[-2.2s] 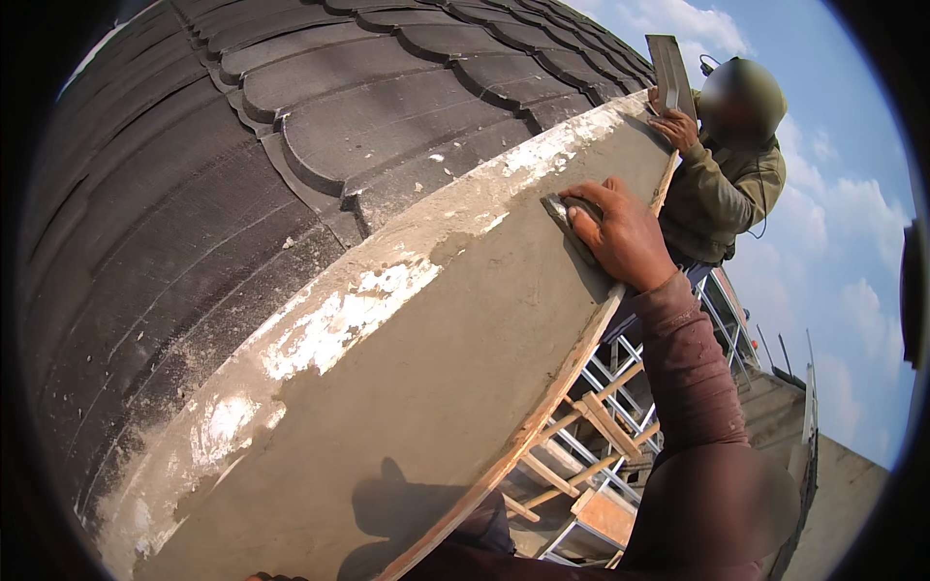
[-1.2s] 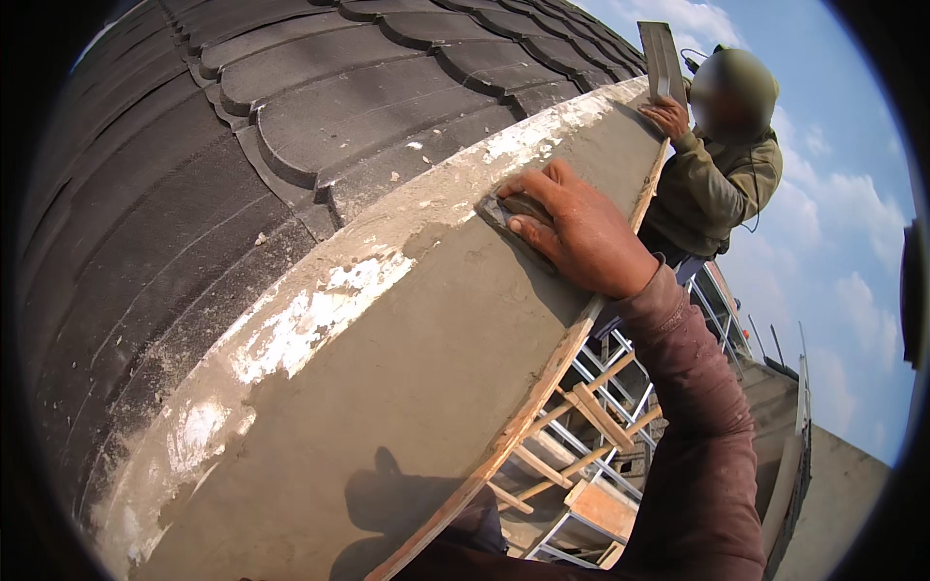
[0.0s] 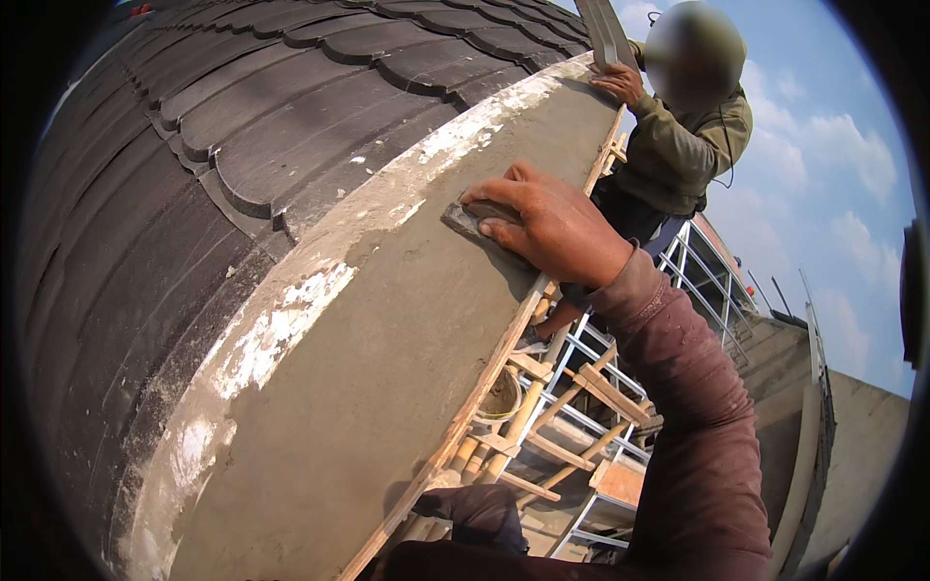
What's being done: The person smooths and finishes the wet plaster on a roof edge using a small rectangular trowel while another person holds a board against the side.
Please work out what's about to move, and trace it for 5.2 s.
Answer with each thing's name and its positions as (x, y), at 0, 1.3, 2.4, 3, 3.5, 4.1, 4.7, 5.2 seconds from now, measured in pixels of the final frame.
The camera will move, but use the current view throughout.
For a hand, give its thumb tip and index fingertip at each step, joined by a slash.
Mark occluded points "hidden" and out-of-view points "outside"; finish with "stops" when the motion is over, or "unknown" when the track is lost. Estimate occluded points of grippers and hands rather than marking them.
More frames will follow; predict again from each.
small rectangular plastering trowel: (480, 227) (495, 219) (512, 217) (500, 217) outside hidden (348, 381) (355, 340)
left hand: outside outside outside outside outside/(154, 562) outside/(138, 543) (339, 368)/(332, 330) (370, 365)/(376, 323)
right hand: (495, 228)/(480, 203) (483, 223)/(473, 201) (509, 215)/(502, 190) (497, 227)/(494, 201) (150, 556)/(157, 550) outside (568, 217)/(540, 200) (566, 224)/(537, 210)

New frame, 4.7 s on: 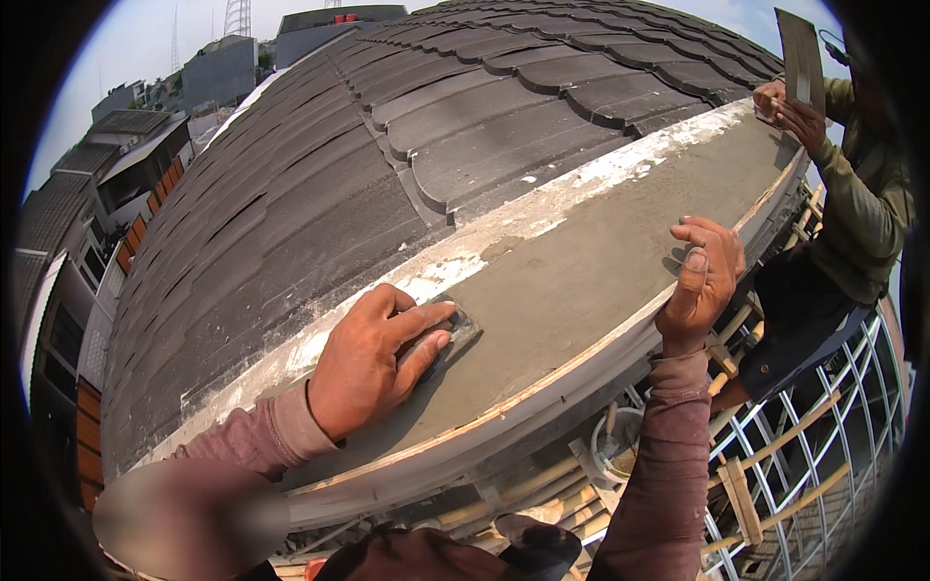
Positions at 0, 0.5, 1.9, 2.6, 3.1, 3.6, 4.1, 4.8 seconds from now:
small rectangular plastering trowel: (440, 346) (460, 316) (528, 345) (566, 252) (621, 255) (637, 275) (610, 294) (550, 269)
left hand: (436, 332)/(445, 302) (464, 341)/(483, 310) (509, 333)/(539, 314) (568, 242)/(582, 224) (609, 242)/(625, 227) (626, 266)/(647, 249) (598, 305)/(625, 287) (549, 263)/(573, 248)
right hand: (693, 253)/(677, 234) (690, 260)/(672, 245) (686, 266)/(671, 255) (695, 275)/(698, 222) (699, 281)/(720, 222) (697, 278)/(714, 221) (695, 276)/(713, 223) (687, 268)/(707, 222)

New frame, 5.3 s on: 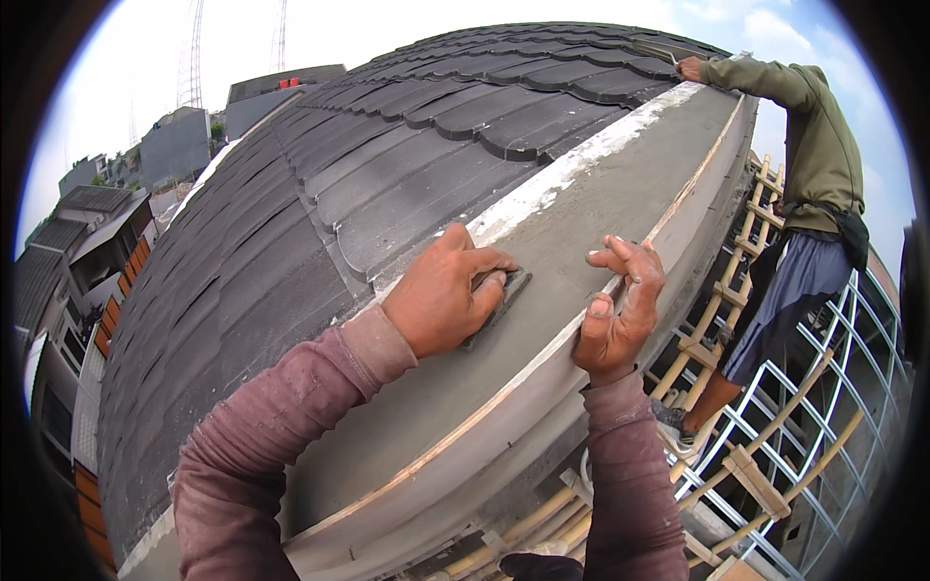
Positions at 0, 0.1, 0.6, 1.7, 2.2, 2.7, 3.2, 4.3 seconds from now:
small rectangular plastering trowel: (496, 302) (515, 332) (486, 311) (524, 290) (515, 281) (527, 229) (545, 208) (514, 276)
left hand: (490, 297)/(507, 279) (504, 329)/(523, 310) (487, 275)/(502, 262) (522, 266)/(531, 253) (525, 254)/(537, 243) (536, 211)/(544, 204) (551, 199)/(558, 191) (517, 254)/(529, 242)
right hand: (597, 294)/(620, 238) (598, 297)/(620, 240) (592, 299)/(611, 245) (591, 301)/(602, 259) (593, 300)/(606, 259) (590, 299)/(600, 261) (580, 299)/(588, 261) (595, 302)/(603, 267)

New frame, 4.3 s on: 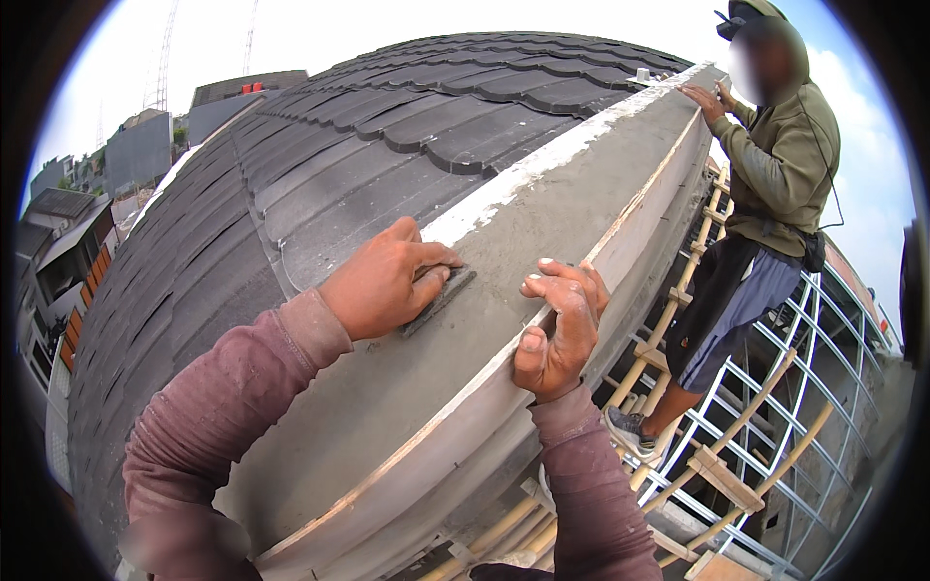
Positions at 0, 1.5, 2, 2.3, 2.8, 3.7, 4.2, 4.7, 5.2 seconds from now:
small rectangular plastering trowel: (437, 296) (381, 339) (421, 345) (456, 316) (422, 335) (359, 347) (318, 388) (351, 365) (321, 406)
left hand: (439, 274)/(453, 260) (388, 316)/(407, 300) (418, 324)/(437, 308) (447, 302)/(467, 285) (420, 316)/(440, 298) (364, 329)/(379, 309) (320, 378)/(334, 354) (341, 362)/(359, 339) (321, 385)/(338, 368)

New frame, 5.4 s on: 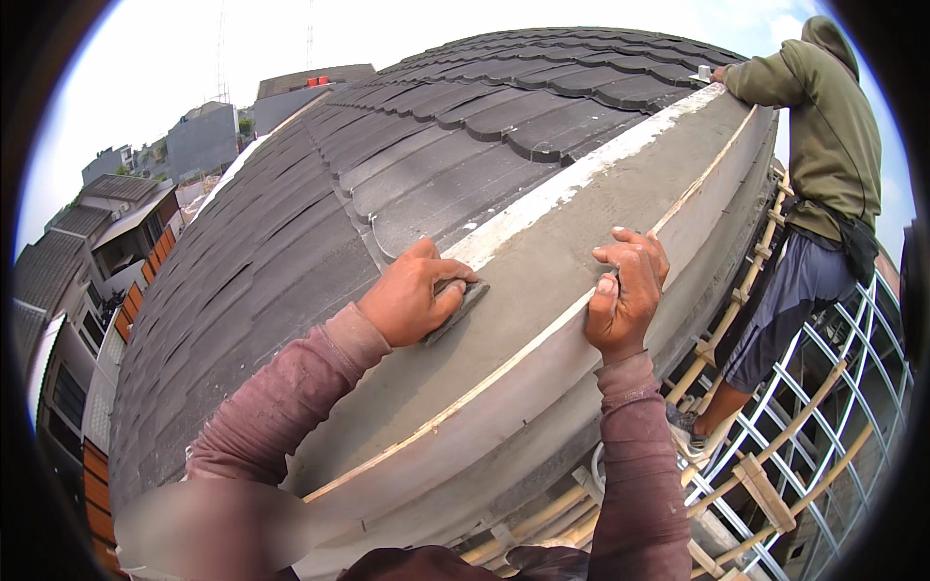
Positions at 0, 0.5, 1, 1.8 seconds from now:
small rectangular plastering trowel: (455, 306) (520, 263) (577, 301) (497, 327)
left hand: (449, 303)/(464, 288) (510, 259)/(523, 246) (556, 297)/(573, 278) (480, 332)/(497, 312)
right hand: (602, 277)/(597, 259) (598, 277)/(597, 261) (617, 275)/(612, 252) (641, 262)/(630, 240)

